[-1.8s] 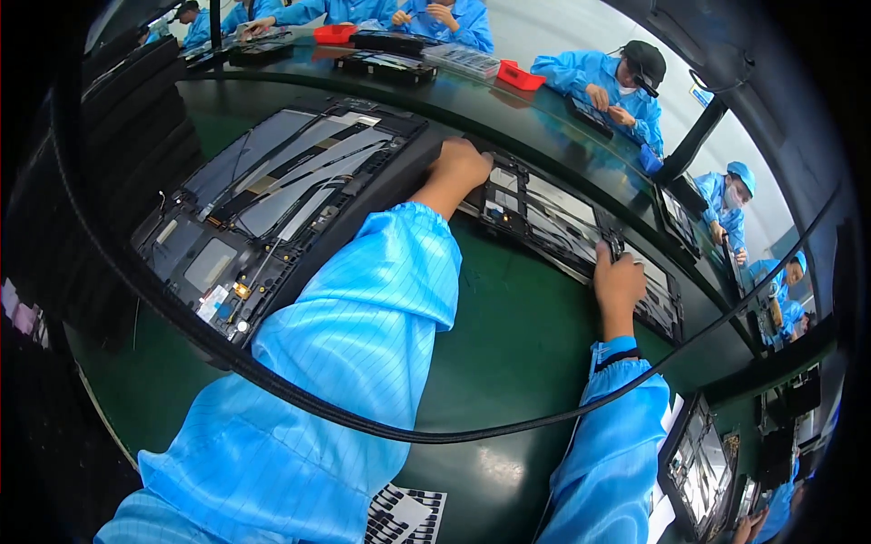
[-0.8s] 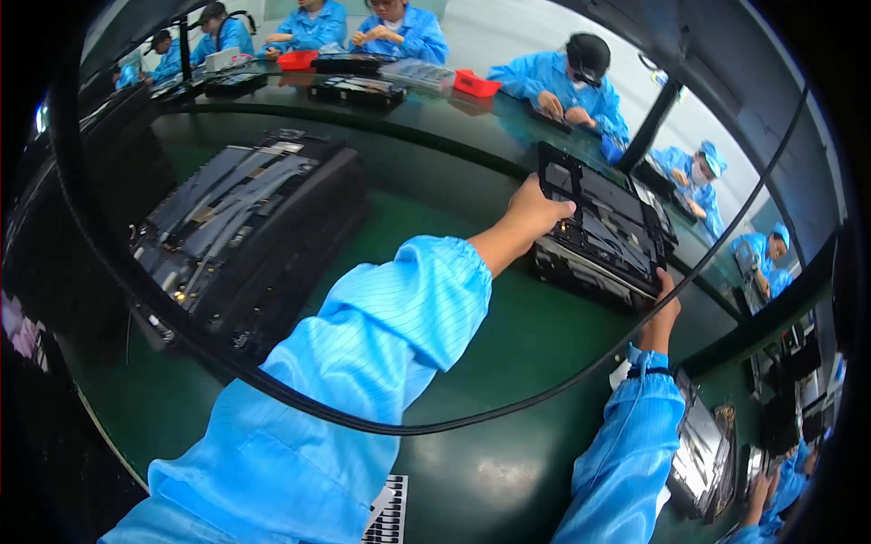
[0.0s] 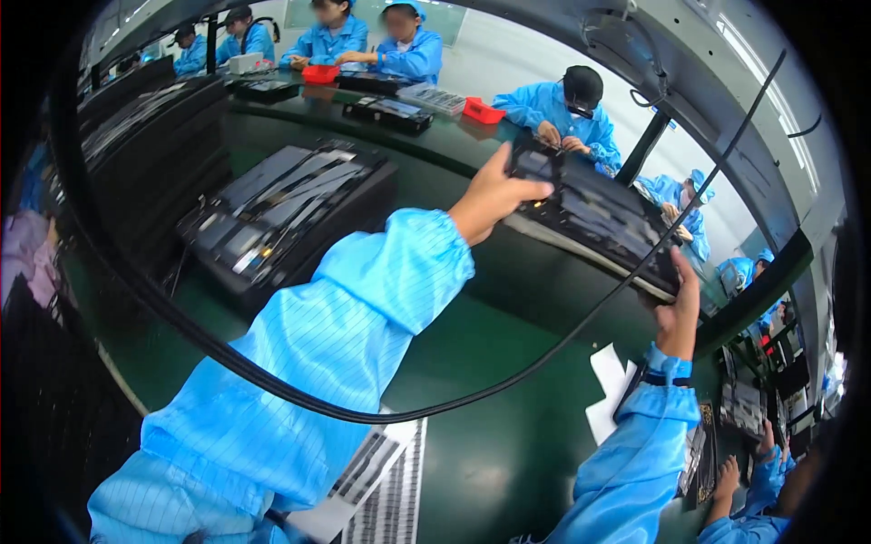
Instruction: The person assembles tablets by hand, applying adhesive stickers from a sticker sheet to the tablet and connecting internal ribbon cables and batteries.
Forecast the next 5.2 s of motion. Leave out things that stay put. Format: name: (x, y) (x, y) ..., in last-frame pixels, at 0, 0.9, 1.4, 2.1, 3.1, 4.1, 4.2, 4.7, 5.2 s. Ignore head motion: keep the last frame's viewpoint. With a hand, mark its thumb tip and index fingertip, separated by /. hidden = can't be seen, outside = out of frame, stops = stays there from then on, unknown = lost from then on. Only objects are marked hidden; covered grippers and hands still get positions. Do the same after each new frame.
open black tablet assembly: (596, 215) (532, 450) (465, 479) (465, 479) (514, 478) (537, 497) (536, 497) (521, 490) (509, 468)
white sheet of black stickers: (370, 483) (364, 449) (371, 459) (355, 456) (346, 443) stops
left hand: (546, 186)/(536, 157) (345, 495)/(370, 477) (345, 460)/(361, 431) (336, 456)/(360, 427) outside (477, 543)/(491, 538) outside/(500, 536) outside (436, 470)/(425, 389)
right hand: (674, 249)/(664, 253) (626, 485)/(626, 481) (398, 444)/(406, 446) (432, 465)/(442, 467) outside outside outside outside outside/(586, 541)

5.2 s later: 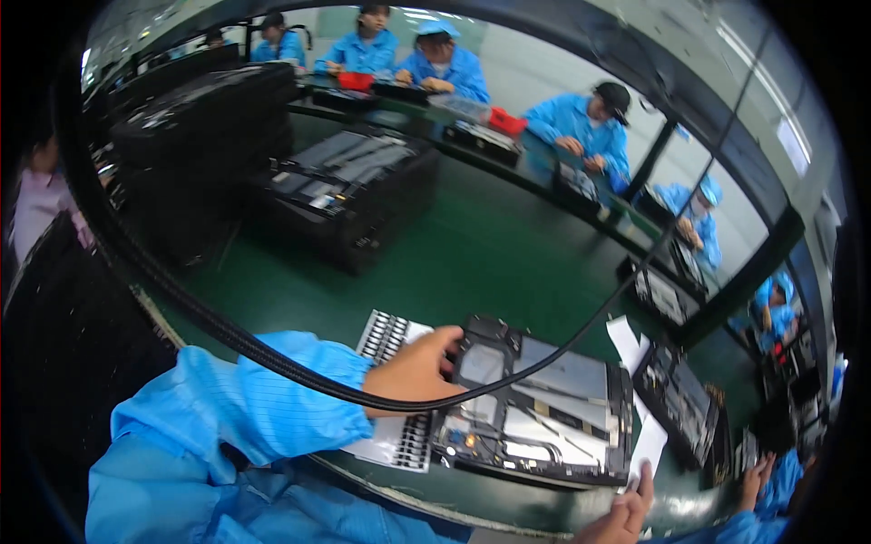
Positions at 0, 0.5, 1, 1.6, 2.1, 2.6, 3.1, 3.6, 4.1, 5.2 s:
open black tablet assembly: (538, 404) (561, 328) (356, 139) (353, 164) (360, 173) (332, 164) stops
open black tablet assembly: hidden (545, 422) (545, 422) (545, 422) (545, 422) (545, 422) (527, 415) (522, 407) (519, 406) (500, 386)
left hand: (473, 400)/(465, 334) (483, 342)/(445, 246) (318, 176)/(253, 157) (315, 125)/(313, 127) (345, 150)/(337, 158) (315, 274)/(330, 256) (438, 482)/(470, 470) (443, 482)/(472, 469) (458, 503)/(487, 481) (380, 457)/(414, 444)
right hand: (613, 498)/(609, 489) (680, 411)/(671, 397) (485, 113)/(477, 112) (477, 162)/(471, 167) (455, 173)/(443, 185) (614, 350)/(608, 364) (534, 485)/(538, 483) (525, 486)/(533, 482) (533, 494)/(542, 486) (414, 483)/(419, 473)

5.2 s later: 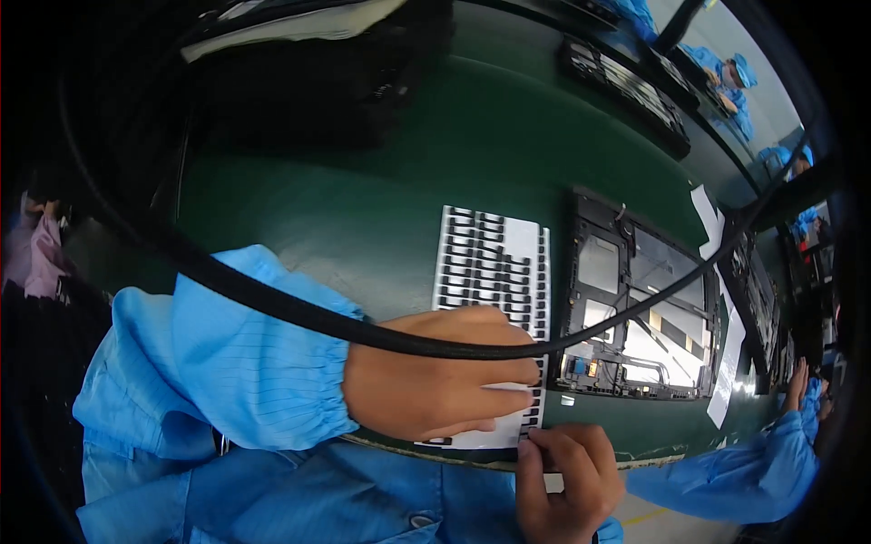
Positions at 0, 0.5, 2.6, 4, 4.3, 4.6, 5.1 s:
open black tablet assembly: (640, 306) (640, 306) (630, 307) (622, 311) (666, 320) (650, 299) outside
white sheet of black stickers: (487, 324) (504, 333) hidden hidden (478, 318) stops
left hand: (485, 423)/(529, 398) (481, 367)/(519, 340) (642, 428)/(658, 407) (636, 425)/(650, 417) (579, 353)/(612, 284) (598, 331)/(590, 224) outside
right hand: (533, 445)/(542, 437) (514, 389)/(519, 389) (686, 415)/(709, 411) (675, 413)/(686, 407) (700, 397)/(716, 378) (693, 348)/(708, 329) outside

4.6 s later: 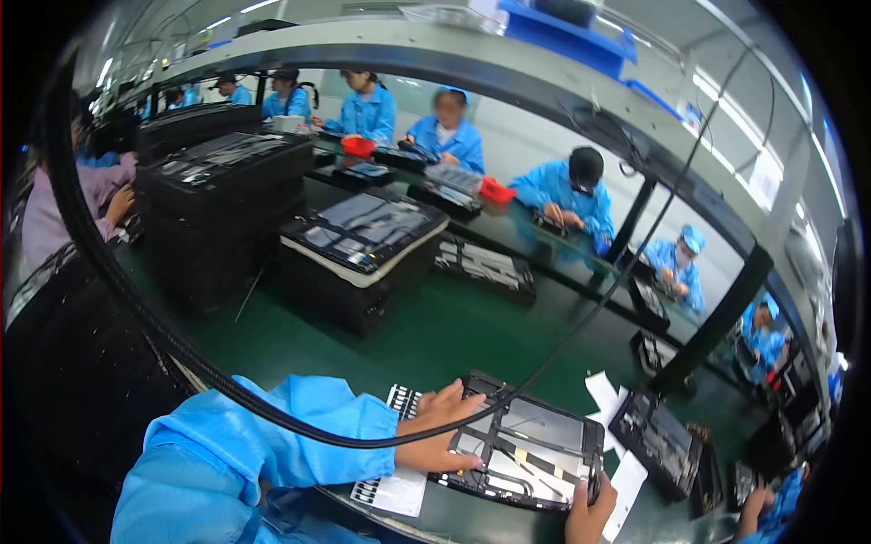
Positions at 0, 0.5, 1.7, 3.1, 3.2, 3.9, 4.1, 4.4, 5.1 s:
open black tablet assembly: (524, 446) (429, 234) (344, 219) stops
open black tablet assembly: (486, 268) hidden (481, 265) (603, 327) (581, 393) (469, 400) (469, 400) (474, 406) (490, 428)
white sheet of black stickers: (397, 452) (397, 452) (397, 452) (384, 444) (383, 444) (373, 447) (375, 450) (375, 444) (380, 417)
left hand: (476, 464)/(478, 396) (357, 236)/(345, 190) (322, 211)/(324, 186) (398, 447)/(412, 395) (371, 464)/(396, 411) (373, 431)/(392, 396) (370, 436)/(400, 397) (374, 425)/(400, 390) (434, 495)/(462, 490)
right hand: (581, 486)/(599, 471) (537, 212)/(537, 199) (468, 283)/(478, 264) (681, 370)/(686, 345) (668, 408)/(657, 402) (413, 418)/(418, 407) (414, 412)/(422, 402) (408, 408)/(415, 403) (511, 502)/(515, 497)

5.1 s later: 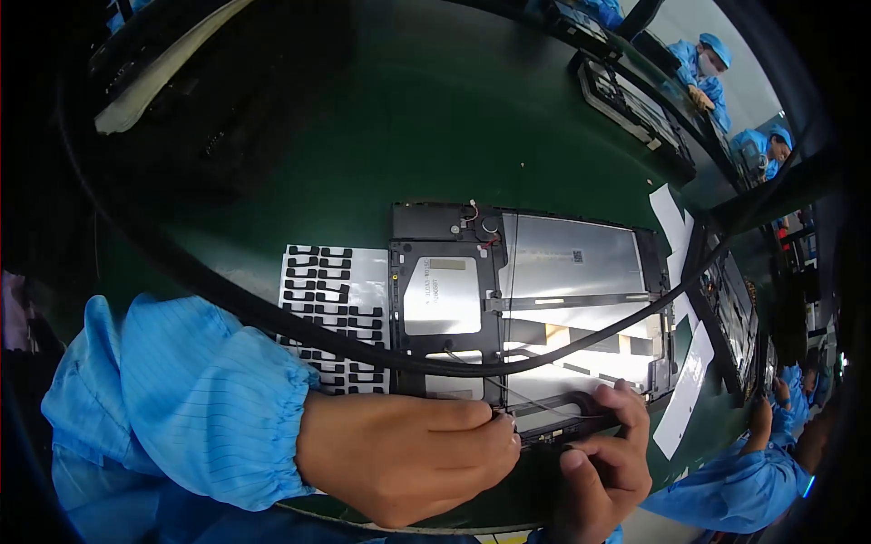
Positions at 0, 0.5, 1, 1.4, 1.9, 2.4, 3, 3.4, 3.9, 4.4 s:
open black tablet assembly: (528, 316) (525, 316) (523, 311) (537, 326) (543, 331) (536, 326) (523, 312) stops
white sheet of black stickers: (333, 333) (333, 333) (333, 333) (333, 333) (330, 379) (317, 371) stops
left hand: (448, 468)/(492, 452) (480, 491)/(515, 461) (481, 475)/(516, 447) (380, 422)/(426, 414) (336, 357)/(346, 307) (396, 397)/(437, 377) (557, 453)/(587, 432) (581, 465)/(625, 428) (599, 459)/(635, 413) (573, 441)/(605, 422)
right hand: (568, 454)/(574, 447) (564, 454)/(576, 445) (557, 446)/(572, 434) (552, 441)/(563, 427) (389, 323)/(393, 296) (641, 436)/(644, 434) (639, 426)/(639, 414) (635, 432)/(641, 413) (621, 439)/(638, 415) (628, 429)/(640, 419)

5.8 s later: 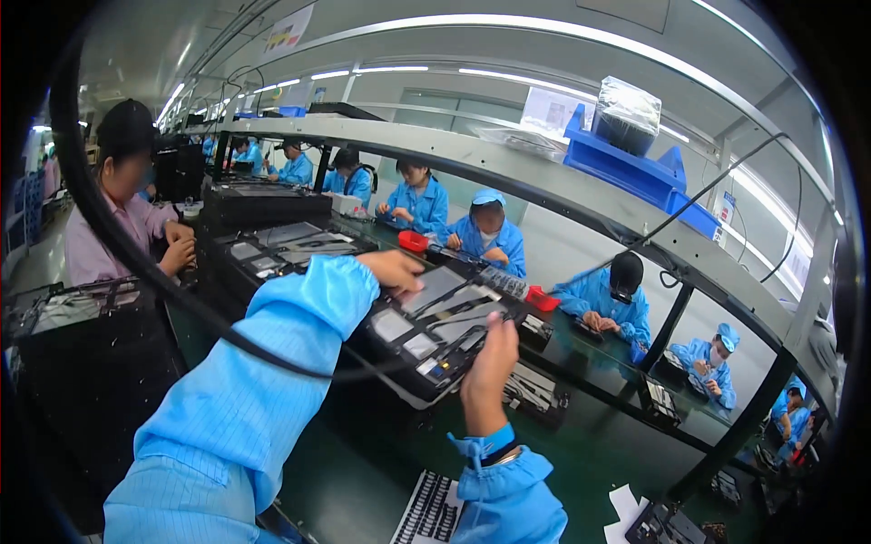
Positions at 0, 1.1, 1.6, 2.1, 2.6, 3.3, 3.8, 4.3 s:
open black tablet assembly: (533, 392) (519, 384) (543, 414) (638, 431) outside (513, 504) (513, 504) (530, 519)
white sheet of black stickers: (429, 510) (429, 510) (429, 510) (429, 510) (438, 528) (429, 525) (426, 524) (429, 510)
left hand: (420, 289)/(424, 276) (387, 457)/(412, 458) (519, 402)/(506, 384) (533, 469)/(526, 428) outside/(447, 521) outside/(457, 511) (419, 532)/(453, 499) outside
right hand: (494, 314)/(496, 314) (528, 408)/(531, 406) (574, 430)/(590, 443) (718, 453)/(709, 444) outside (467, 524)/(472, 514) outside/(476, 537) outside

